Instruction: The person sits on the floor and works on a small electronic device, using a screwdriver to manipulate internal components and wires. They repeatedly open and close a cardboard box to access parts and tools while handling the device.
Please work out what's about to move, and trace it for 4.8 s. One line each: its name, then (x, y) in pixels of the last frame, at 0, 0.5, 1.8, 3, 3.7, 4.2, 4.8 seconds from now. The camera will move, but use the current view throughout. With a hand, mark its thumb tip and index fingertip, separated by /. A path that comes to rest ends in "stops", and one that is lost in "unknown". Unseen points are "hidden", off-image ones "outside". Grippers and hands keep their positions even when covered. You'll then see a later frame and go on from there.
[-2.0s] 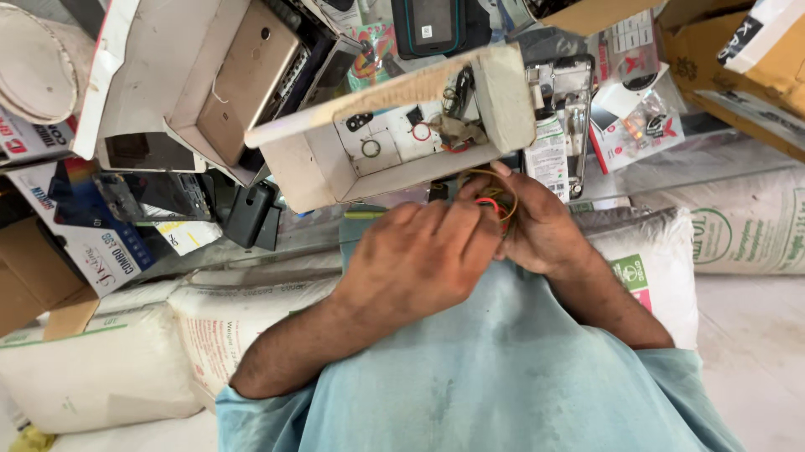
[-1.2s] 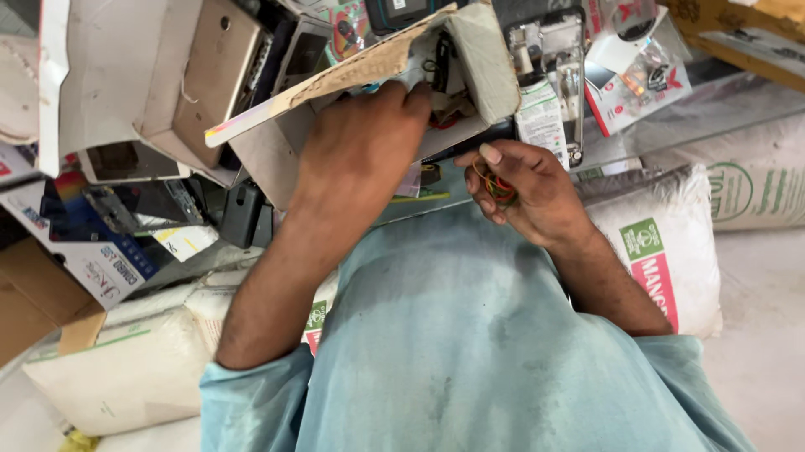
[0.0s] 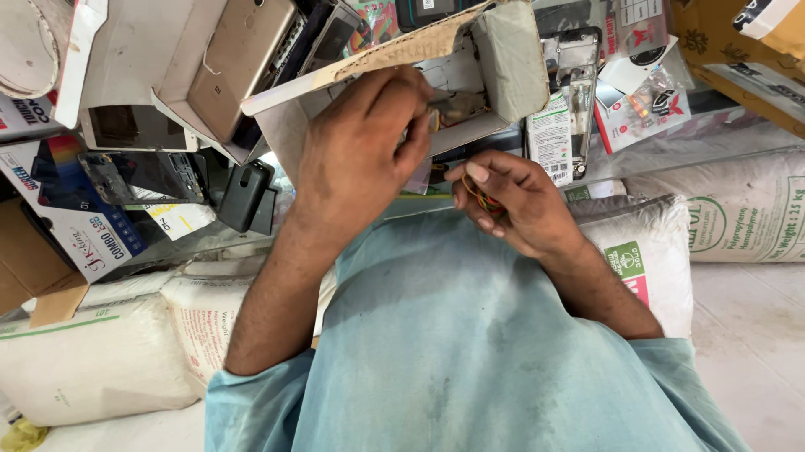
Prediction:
bunch of coloured rubber bands: (484, 197) (498, 175) (453, 212) hidden hidden (512, 193) (508, 189)
black flex cable: hidden (419, 151) (434, 65) stops
yellow rubber band: (434, 119) (407, 163) (408, 221) hidden hidden hidden hidden
left hand: (423, 121)/(412, 113) (404, 160)/(386, 160) (397, 222)/(390, 206) (429, 93)/(425, 95) (442, 203)/(441, 182) (426, 96)/(436, 87) (393, 105)/(397, 81)
right hand: (484, 168)/(457, 181) (481, 180)/(469, 154) (458, 171)/(424, 184) (487, 175)/(481, 199) (469, 201)/(471, 217) (508, 163)/(492, 182) (503, 161)/(482, 167)

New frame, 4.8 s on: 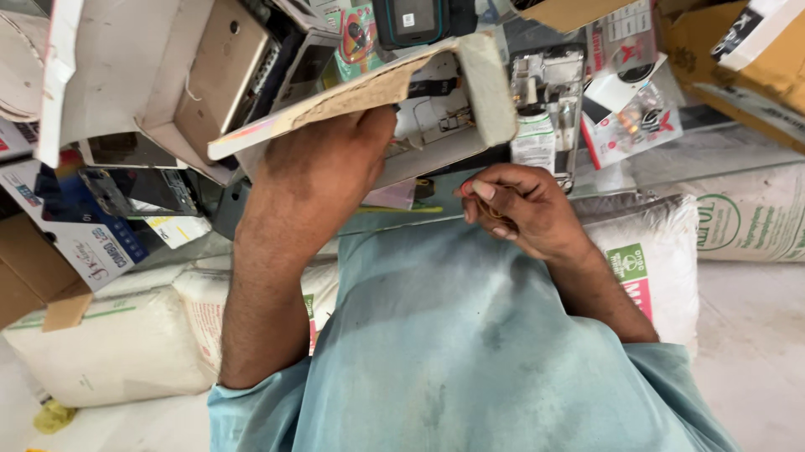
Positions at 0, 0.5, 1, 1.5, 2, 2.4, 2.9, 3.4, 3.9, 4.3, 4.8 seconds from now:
bunch of coloured rubber bands: (493, 213) (488, 209) (430, 198) (424, 145) (438, 135) (458, 216) (484, 209) (492, 215) (483, 218) (463, 241) (474, 228)
brown paper scrap: (442, 136) (429, 151) (427, 172) (398, 143) (405, 117) (411, 93) stops
red rubber band: hidden (403, 153) (399, 178) (355, 177) (332, 207) (447, 222) hidden hidden hidden hidden hidden
dark green rubber band: (352, 151) (352, 151) (352, 151) (352, 151) (352, 151) (352, 151) (352, 151) (383, 177) (416, 204) (442, 226) hidden
left hand: (375, 142)/(377, 121) (392, 160)/(382, 144) (387, 185)/(375, 172) (334, 191)/(320, 185) (319, 211)/(301, 207) (418, 235)/(413, 220) (391, 186)/(391, 171) (336, 125)/(340, 125) (349, 123)/(346, 131) (428, 235)/(417, 228) (424, 239)/(414, 228)
right hand: (488, 186)/(468, 192) (475, 193)/(455, 196) (446, 193)/(429, 191) (437, 146)/(428, 140) (450, 151)/(440, 139) (454, 191)/(432, 192) (485, 161)/(476, 201) (489, 174)/(486, 210) (476, 176)/(476, 213) (455, 208)/(445, 223) (464, 207)/(449, 223)

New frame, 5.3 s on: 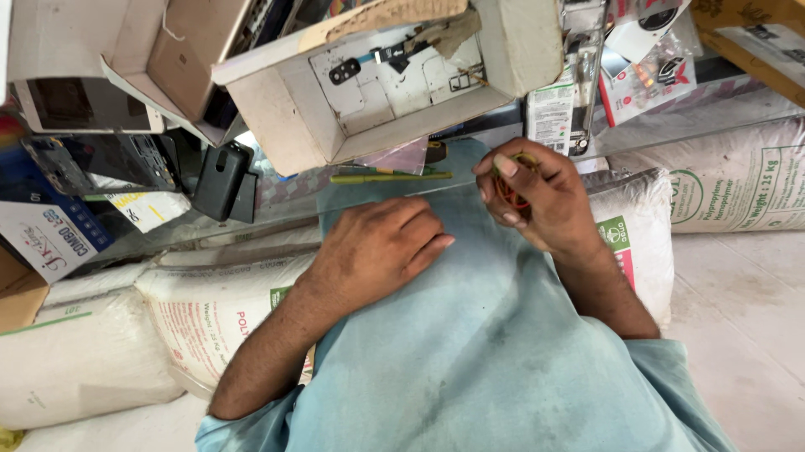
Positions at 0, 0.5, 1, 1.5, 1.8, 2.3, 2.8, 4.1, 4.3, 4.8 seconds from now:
bunch of coloured rubber bands: (512, 188) (534, 153) (530, 168) (513, 180) (508, 179) (501, 178) (532, 169) hidden hidden hidden
pink zip bag with small parts: (398, 158) (398, 158) (410, 156) (415, 169) (436, 198) (439, 189) (451, 177) (276, 212) (278, 203) (274, 185)
left hand: (449, 243)/(426, 234) (417, 210)/(417, 194) (414, 194)/(418, 152) (406, 192)/(404, 188) (416, 228)/(402, 226) (405, 202)/(396, 188) (399, 196)/(395, 159) (254, 207)/(236, 204) (255, 193)/(237, 191) (253, 163)/(237, 163)
right hand: (510, 162)/(488, 173) (579, 110)/(521, 137) (535, 131)/(515, 153) (513, 144)/(497, 164) (493, 161)/(478, 166) (485, 194)/(475, 186) (507, 168)/(509, 175) (460, 186)/(457, 199) (518, 167)/(509, 178) (671, 139)/(651, 127)

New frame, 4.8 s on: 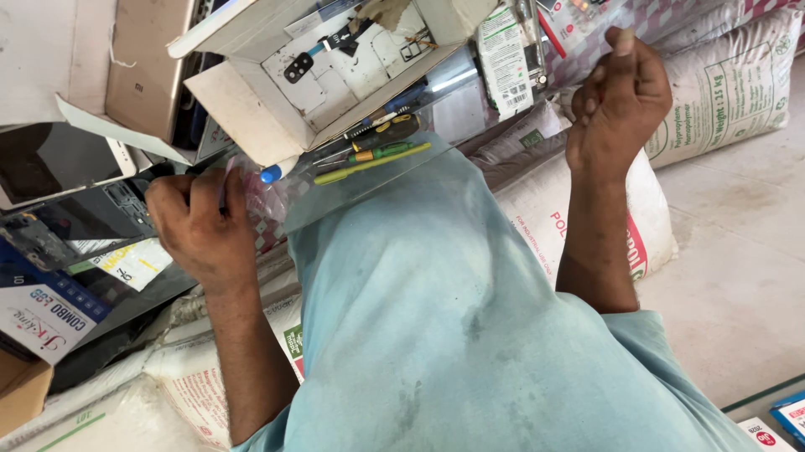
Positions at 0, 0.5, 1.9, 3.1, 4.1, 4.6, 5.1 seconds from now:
bunch of coloured rubber bands: hidden hidden (693, 13) (682, 48) (589, 102) (541, 129) (578, 97)
clear empty zip bag: hidden hidden outside (631, 15) (461, 110) (498, 100) (534, 63)
left hand: (236, 175)/(220, 176) (223, 171)/(186, 177) (577, 63)/(577, 6) (572, 36)/outside (445, 137)/(437, 140) (491, 126)/(477, 131) (526, 99)/(503, 103)
right hand: (630, 43)/(608, 40) outside/(628, 16) outside (662, 23)/(654, 28) (525, 106)/(512, 107) (502, 142)/(502, 122) (536, 101)/(543, 86)

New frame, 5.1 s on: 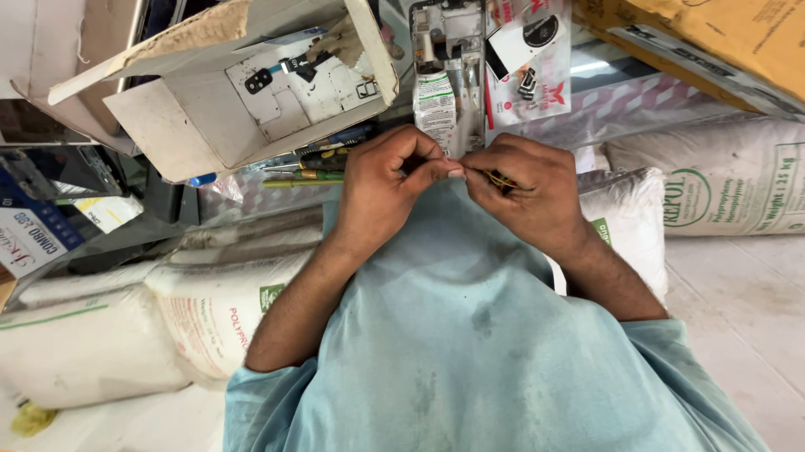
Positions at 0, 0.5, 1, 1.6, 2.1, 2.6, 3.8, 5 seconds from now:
bunch of coloured rubber bands: (501, 181) (521, 166) (463, 202) (423, 223) (456, 184) (466, 169) (442, 194) (428, 196)
clear empty zip bag: (458, 138) (463, 121) (420, 146) (398, 159) (382, 188) (377, 166) (399, 157) (406, 170)
left hand: (453, 168)/(431, 166) (454, 173)/(439, 165) (407, 178)/(389, 181) (380, 172)/(367, 165) (349, 193)/(343, 180) (345, 186)/(343, 165) (395, 172)/(390, 159) (408, 182)/(386, 186)
right hand: (461, 173)/(466, 163) (477, 158)/(481, 145) (434, 170)/(447, 167) (397, 198)/(400, 189) (422, 187)/(414, 176) (427, 162)/(424, 164) (418, 185)/(413, 159) (417, 188)/(414, 167)

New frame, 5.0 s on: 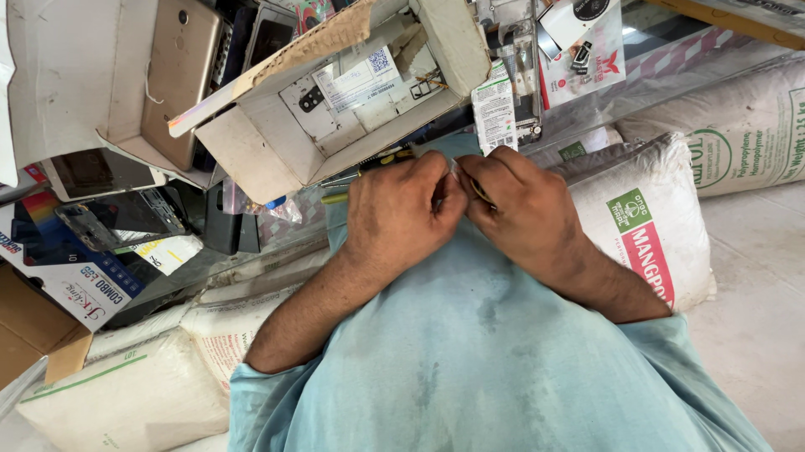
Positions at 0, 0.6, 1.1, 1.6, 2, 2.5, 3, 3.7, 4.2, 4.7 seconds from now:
bunch of coloured rubber bands: (479, 191) (518, 172) (524, 173) (543, 161) (572, 132) (551, 78) (537, 72) (533, 76) (538, 81) (551, 83)
clear empty zip bag: (454, 168) (476, 160) (467, 169) (465, 165) (481, 165) (502, 118) (509, 98) (510, 102) stops
left hand: (457, 180)/(436, 187) (469, 195)/(464, 130) (474, 193)/(464, 137) (471, 186)/(461, 136) (484, 190)/(479, 136) (508, 147)/(498, 86) (526, 126)/(494, 62) (528, 127)/(499, 66) (536, 127)/(508, 68) (523, 132)/(509, 71)
right hand: (466, 184)/(463, 164) (485, 168)/(481, 155) (483, 165)/(484, 154) (503, 156)/(495, 151) (618, 99)/(574, 124) (607, 49)/(575, 50) (565, 49)/(546, 39) (567, 39)/(548, 23) (569, 42)/(547, 22) (589, 33)/(568, 13)

